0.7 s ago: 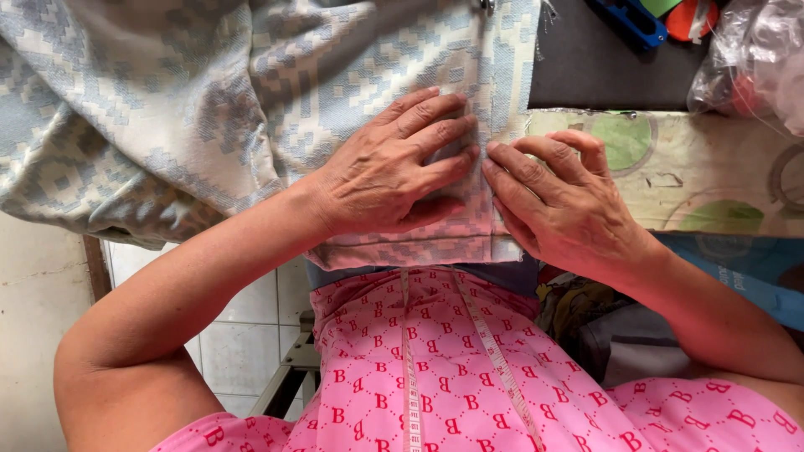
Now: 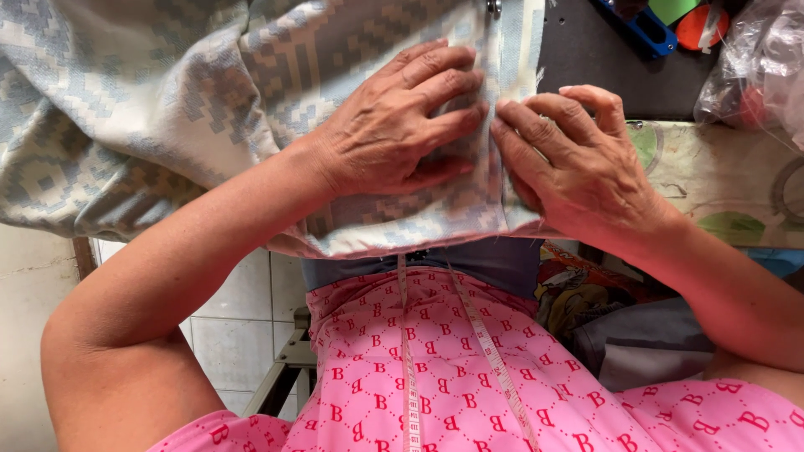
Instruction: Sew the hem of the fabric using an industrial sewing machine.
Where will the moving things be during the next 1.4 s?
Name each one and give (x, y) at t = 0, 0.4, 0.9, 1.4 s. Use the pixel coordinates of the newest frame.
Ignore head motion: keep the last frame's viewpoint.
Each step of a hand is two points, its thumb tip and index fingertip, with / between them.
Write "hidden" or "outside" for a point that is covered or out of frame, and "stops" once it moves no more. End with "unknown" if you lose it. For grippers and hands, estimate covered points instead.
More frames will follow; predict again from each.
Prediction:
pale blue and cream patterned fabric: (270, 110) (272, 99) (298, 116) (302, 121)
left hand: (473, 165)/(478, 114) (480, 125)/(480, 84) (467, 231)/(463, 149) (408, 179)/(412, 142)
right hand: (507, 152)/(494, 126) (515, 118)/(501, 93) (573, 102)/(529, 86) (571, 117)/(566, 116)

